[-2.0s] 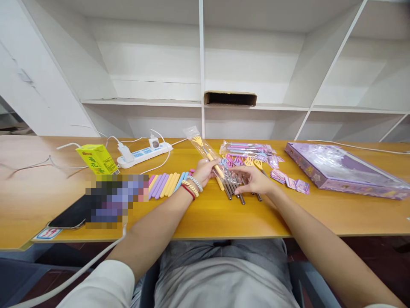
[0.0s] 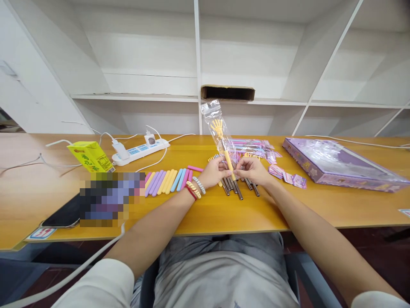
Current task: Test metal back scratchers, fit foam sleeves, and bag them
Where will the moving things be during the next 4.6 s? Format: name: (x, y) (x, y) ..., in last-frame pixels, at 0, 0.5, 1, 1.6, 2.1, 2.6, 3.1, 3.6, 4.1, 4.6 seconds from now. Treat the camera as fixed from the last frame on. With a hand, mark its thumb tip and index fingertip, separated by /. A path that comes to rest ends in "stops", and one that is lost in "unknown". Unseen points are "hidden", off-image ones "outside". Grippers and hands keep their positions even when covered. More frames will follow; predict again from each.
yellow back scratcher with foam sleeve: (224, 149) (224, 149) (225, 150) (230, 149) (229, 148) (229, 149) (229, 150) (226, 157) (229, 157) (231, 153)
clear plastic bag: (220, 139) (221, 138) (222, 138) (229, 136) (228, 136) (229, 138) (230, 140) (226, 150) (228, 149) (229, 145)
left hand: (237, 174)/(234, 164) (238, 176)/(233, 167) (234, 175)/(234, 163) (233, 175)/(234, 172) (231, 174)/(233, 171) (230, 175)/(231, 171) (231, 176)/(231, 173) (236, 177)/(232, 171) (237, 179)/(235, 171) (237, 178)/(237, 169)
right hand: (234, 173)/(238, 171) (233, 172)/(237, 173) (235, 173)/(235, 162) (235, 175)/(234, 177) (237, 175)/(233, 176) (238, 175)/(232, 177) (240, 176)/(230, 177) (235, 169)/(237, 173) (234, 176)/(237, 182) (234, 174)/(238, 181)

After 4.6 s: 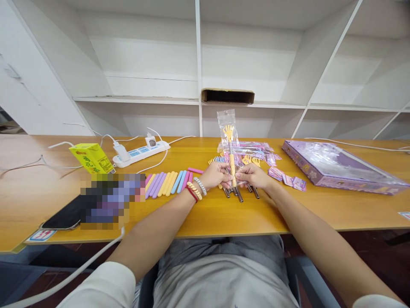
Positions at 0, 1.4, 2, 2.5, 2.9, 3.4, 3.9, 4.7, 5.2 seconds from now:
yellow back scratcher with foam sleeve: (231, 156) (231, 160) (223, 147) (231, 157) (234, 161) (235, 165) (237, 165) (235, 163) (233, 164)
clear plastic bag: (230, 147) (230, 159) (225, 142) (235, 153) (238, 159) stops
pink and purple label card: (276, 173) (276, 173) (276, 173) (277, 171) (272, 151) (265, 151) (270, 150) (273, 152) (273, 152)
left hand: (238, 180)/(238, 171) (238, 179)/(234, 167) (224, 169)/(218, 159) (223, 169)/(220, 162) (223, 168)/(221, 164) (227, 171)/(226, 166) (228, 170)/(227, 166) (221, 167)/(220, 164) (219, 166)/(218, 162)
right hand: (235, 176)/(238, 183) (233, 176)/(237, 180) (269, 159)/(271, 162) (275, 170)/(280, 169) (269, 151)/(269, 157) (261, 152)/(263, 157) (267, 148)/(271, 154) (272, 149)/(275, 144) (272, 150)/(269, 148)

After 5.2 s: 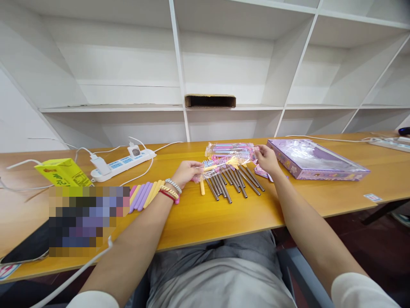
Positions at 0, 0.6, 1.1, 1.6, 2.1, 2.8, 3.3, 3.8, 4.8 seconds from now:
pink and purple label card: (254, 153) (255, 152) (254, 152) (253, 154) (252, 155) (250, 157) (248, 160) stops
right hand: (255, 150)/(252, 148) (255, 150)/(255, 148) (253, 151)/(256, 148) (251, 152)/(255, 152) (248, 155)/(253, 153) (252, 155)/(249, 153) (250, 163)/(251, 156) unknown

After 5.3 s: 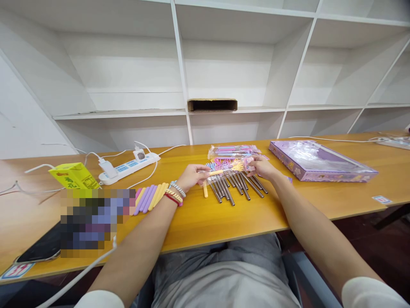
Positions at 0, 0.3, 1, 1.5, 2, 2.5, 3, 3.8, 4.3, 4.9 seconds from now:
yellow back scratcher with foam sleeve: (225, 170) (225, 171) (226, 170) (226, 170) (226, 170) (226, 170) (226, 169) (226, 169) (225, 163) (226, 153)
clear plastic bag: (229, 169) (228, 170) (229, 169) (229, 169) (229, 169) (229, 168) (229, 168) (229, 168) (230, 160) (227, 145)
pink and purple label card: (249, 163) (250, 164) (249, 164) (249, 164) (249, 164) (249, 161) (249, 159) (250, 159) (249, 145) (234, 122)
left hand: (212, 175)/(211, 171) (212, 175)/(211, 171) (212, 175)/(211, 171) (213, 175)/(212, 171) (213, 176)/(212, 172) (214, 176)/(212, 172) (213, 175)/(212, 171) (213, 175)/(212, 172) (213, 175)/(212, 171) (220, 171)/(216, 172)
right hand: (247, 166)/(246, 161) (247, 163)/(246, 162) (248, 168)/(248, 164) (246, 163)/(249, 163) (246, 162)/(249, 163) (248, 167)/(250, 163) (248, 164)/(248, 162) (248, 163)/(248, 159) (253, 152)/(256, 148) (221, 179)/(221, 178)

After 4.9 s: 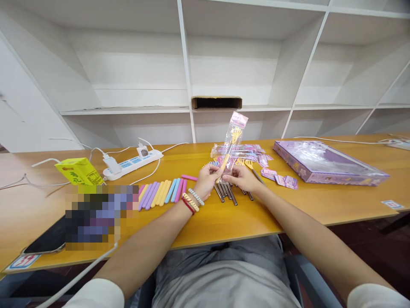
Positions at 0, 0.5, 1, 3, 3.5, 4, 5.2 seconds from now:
yellow back scratcher with foam sleeve: (229, 151) (224, 158) (224, 157) (230, 151) (230, 149) (235, 150) (235, 150)
clear plastic bag: (231, 144) (223, 151) (222, 150) (230, 151) (230, 149) (237, 150) (237, 150)
pink and purple label card: (239, 120) (222, 123) (218, 123) hidden hidden (259, 155) (259, 155)
left hand: (224, 170)/(219, 171) (225, 176)/(220, 175) (228, 174)/(222, 175) (206, 165)/(207, 164) (206, 165)/(207, 165) (205, 168)/(206, 168) (214, 181)/(214, 177)
right hand: (224, 178)/(224, 177) (226, 177)/(228, 177) (226, 177)/(225, 177) (220, 143)/(220, 146) (237, 152)/(239, 155) (270, 157)/(267, 157) (265, 171)/(266, 168)

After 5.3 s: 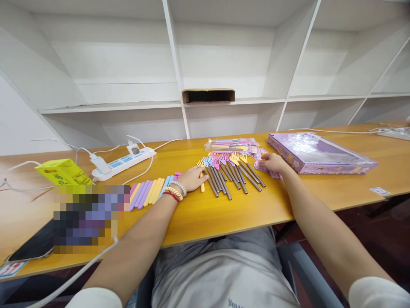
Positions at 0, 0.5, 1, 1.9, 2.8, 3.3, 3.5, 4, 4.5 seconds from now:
clear plastic bag: hidden hidden hidden (274, 123) (201, 165) (205, 183) (205, 184) (202, 164) (200, 160)
yellow back scratcher with bare metal handle: (245, 171) (245, 171) (245, 171) (245, 171) (241, 167) (238, 165) (239, 165) (242, 166) (239, 160)
left hand: (208, 176)/(208, 173) (208, 176)/(207, 173) (209, 177)/(207, 172) (209, 174)/(208, 171) (197, 167)/(200, 161) (202, 173)/(207, 169) (205, 175)/(207, 169) (203, 165)/(200, 160) (199, 163)/(197, 164)
right hand: (259, 163)/(261, 160) (261, 155)/(260, 152) (306, 153)/(306, 154) (282, 96)/(276, 95) (227, 160)/(227, 163) (240, 169)/(245, 170) (240, 169)/(243, 170) (239, 158)/(242, 165) (235, 154)/(238, 157)

